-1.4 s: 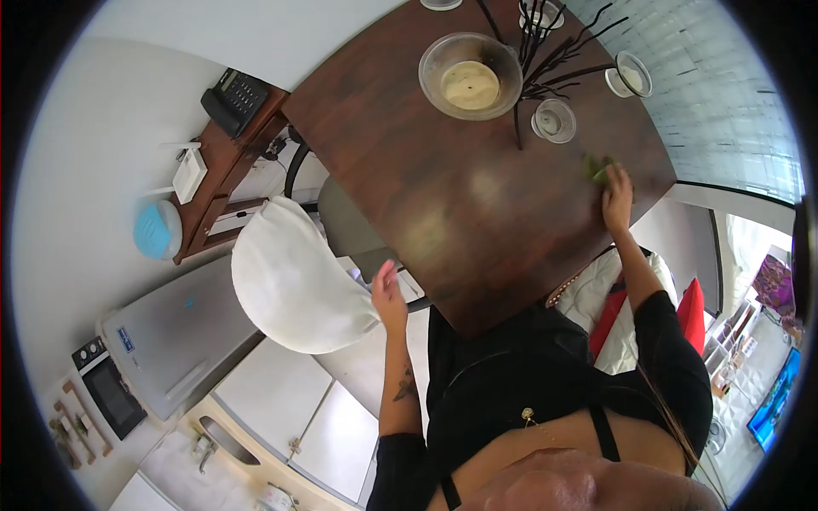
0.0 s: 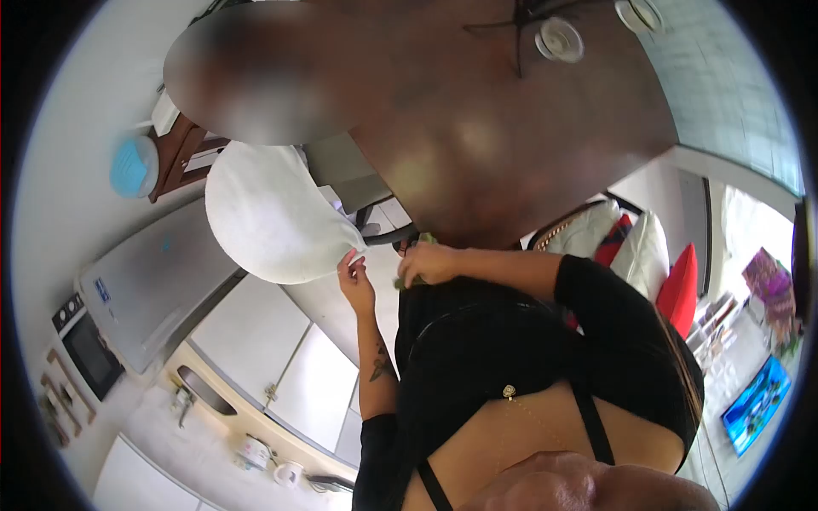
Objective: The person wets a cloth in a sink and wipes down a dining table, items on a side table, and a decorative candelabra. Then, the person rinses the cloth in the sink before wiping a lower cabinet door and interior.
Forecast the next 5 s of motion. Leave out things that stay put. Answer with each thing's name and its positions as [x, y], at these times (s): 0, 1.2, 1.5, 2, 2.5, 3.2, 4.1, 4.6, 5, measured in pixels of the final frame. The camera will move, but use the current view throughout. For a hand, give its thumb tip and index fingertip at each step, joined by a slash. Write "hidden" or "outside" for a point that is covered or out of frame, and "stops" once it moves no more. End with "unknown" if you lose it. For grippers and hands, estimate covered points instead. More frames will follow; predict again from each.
green cleaning cloth: [417, 253] [215, 360] [204, 403] [196, 423] [188, 408] [182, 404] [197, 407] [197, 396] [201, 399]
left hand: [358, 263]/[355, 251] [282, 405]/[280, 399] [237, 422]/[235, 418] [202, 422]/[204, 419] [186, 415]/[184, 412] [185, 415]/[180, 410] [195, 416]/[192, 412] [197, 401]/[197, 394] [199, 407]/[197, 401]
right hand: [426, 277]/[413, 286] [210, 360]/[202, 353] [197, 405]/[196, 399] [181, 423]/[184, 423] [169, 415]/[170, 411] [176, 416]/[178, 410] [190, 412]/[194, 409] [195, 402]/[196, 400] [194, 401]/[196, 395]

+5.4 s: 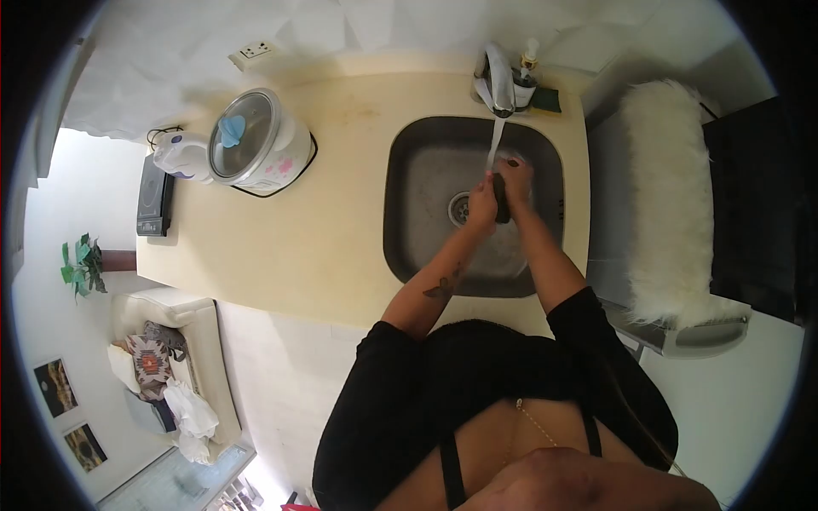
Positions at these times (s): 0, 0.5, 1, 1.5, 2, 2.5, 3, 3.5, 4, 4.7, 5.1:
green cleaning cloth: [501, 198] [484, 196] [496, 193] [490, 178] [494, 198] [486, 203] [480, 183] [498, 197] [478, 200] [517, 214] [516, 215]
left hand: [481, 168]/[498, 179] [493, 171]/[491, 169] [478, 182]/[483, 189] [494, 166]/[483, 160] [484, 175]/[491, 182] [494, 166]/[490, 166] [473, 193]/[464, 169] [481, 198]/[499, 174] [473, 207]/[473, 198] [480, 111]/[478, 124] [492, 160]/[490, 130]
right hand: [492, 161]/[494, 167] [494, 164]/[484, 162] [492, 162]/[492, 164] [494, 175]/[492, 162] [491, 165]/[493, 168] [488, 195]/[487, 185] [495, 186]/[487, 173] [487, 199]/[480, 193] [477, 205]/[480, 193] [523, 226]/[525, 212] [512, 236]/[519, 235]

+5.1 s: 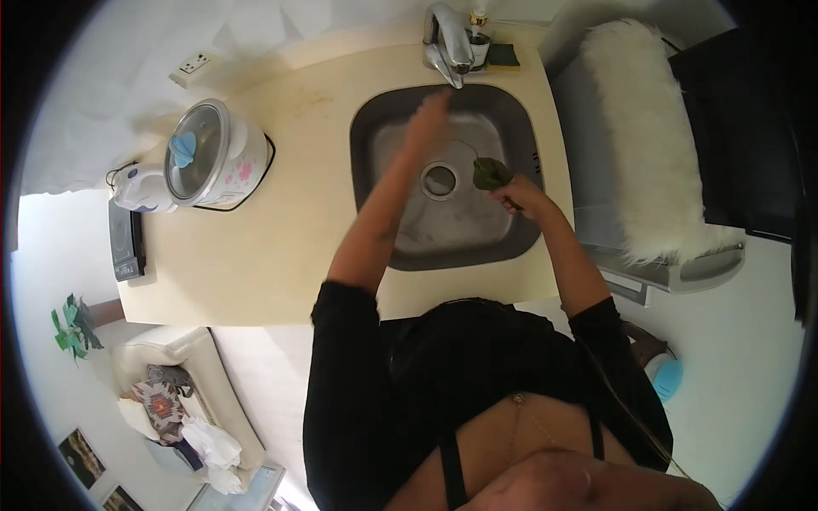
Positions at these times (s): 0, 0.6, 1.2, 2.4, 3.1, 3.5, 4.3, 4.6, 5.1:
green cleaning cloth: [492, 175] [464, 183] [487, 203] [238, 338] [236, 345] [226, 324] [356, 363] [262, 349] [241, 329]
white cabinet door with keys: hidden hidden hidden [244, 359] [277, 321] [286, 322] [300, 328] [299, 322] [307, 316]
left hand: [457, 123]/[449, 94] [467, 203]/[462, 204] [471, 196]/[449, 167] [325, 436]/[332, 432] [239, 347]/[229, 338] [232, 329]/[221, 319] [357, 377]/[365, 363] [262, 357]/[254, 345] [251, 337]/[243, 328]
right hand: [492, 198]/[498, 195] [465, 173]/[465, 172] [485, 194]/[484, 189] [252, 348]/[240, 342] [307, 341]/[298, 322] [329, 360]/[319, 341] [362, 364]/[361, 353] [361, 360]/[361, 350] [360, 354]/[363, 345]

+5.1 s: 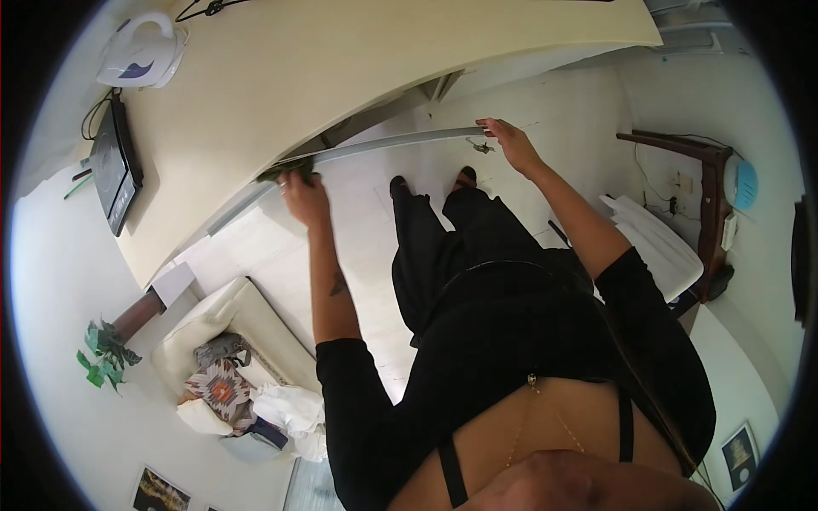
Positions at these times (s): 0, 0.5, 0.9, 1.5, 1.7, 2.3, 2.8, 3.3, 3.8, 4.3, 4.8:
green cleaning cloth: [293, 170] [453, 132] [507, 196] [446, 172] [488, 155] [527, 165] [559, 190] [543, 132] [592, 81] [619, 55] [467, 210]
white cabinet door with keys: [377, 144] [372, 141] [384, 117] stops
plain white cabinet door: [530, 66] [530, 66] [530, 66] [581, 75] [591, 88] [616, 99] [596, 95] [597, 93] [589, 84] [584, 87] [578, 106]
left hand: [310, 176]/[296, 168] [471, 154]/[462, 131] [493, 188]/[503, 172] [440, 171]/[440, 154] [485, 157]/[483, 137] [530, 148]/[530, 145] [521, 119]/[513, 127] [514, 116]/[512, 133] [514, 131]/[507, 128] [513, 127]/[509, 132] [523, 126]/[515, 137]
right hand: [490, 118]/[479, 125] [492, 108]/[477, 118] [492, 89]/[480, 88] [521, 128]/[513, 97] [533, 150]/[528, 119] [533, 156]/[530, 142] [576, 173]/[555, 154] [558, 127]/[565, 126] [605, 70]/[612, 69] [638, 52]/[639, 49] [471, 205]/[470, 193]

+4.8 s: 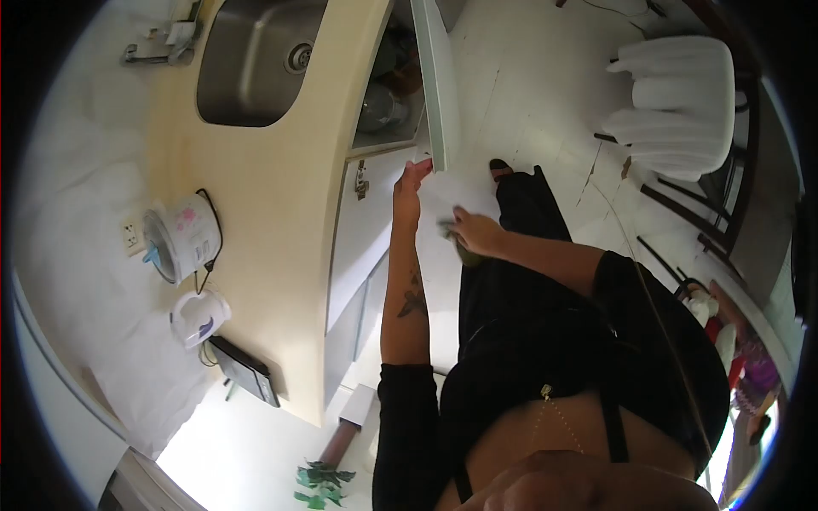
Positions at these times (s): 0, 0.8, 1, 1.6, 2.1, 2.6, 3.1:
green cleaning cloth: [464, 244] [422, 61] outside [503, 64] [375, 73] [369, 91] [364, 104]
plain white cabinet door: [438, 77] [424, 60] [422, 62] [476, 25] outside stops
left hand: [411, 162]/[431, 162] [406, 167]/[416, 165] [415, 166]/[418, 164] [548, 171]/[539, 138] [447, 204]/[445, 196] [425, 211]/[426, 205] [417, 209]/[420, 211]
right hand: [462, 238]/[454, 229] [421, 65]/[417, 52] outside [491, 45]/[494, 38] [373, 64]/[374, 48] [366, 78]/[365, 65] [367, 106]/[364, 87]

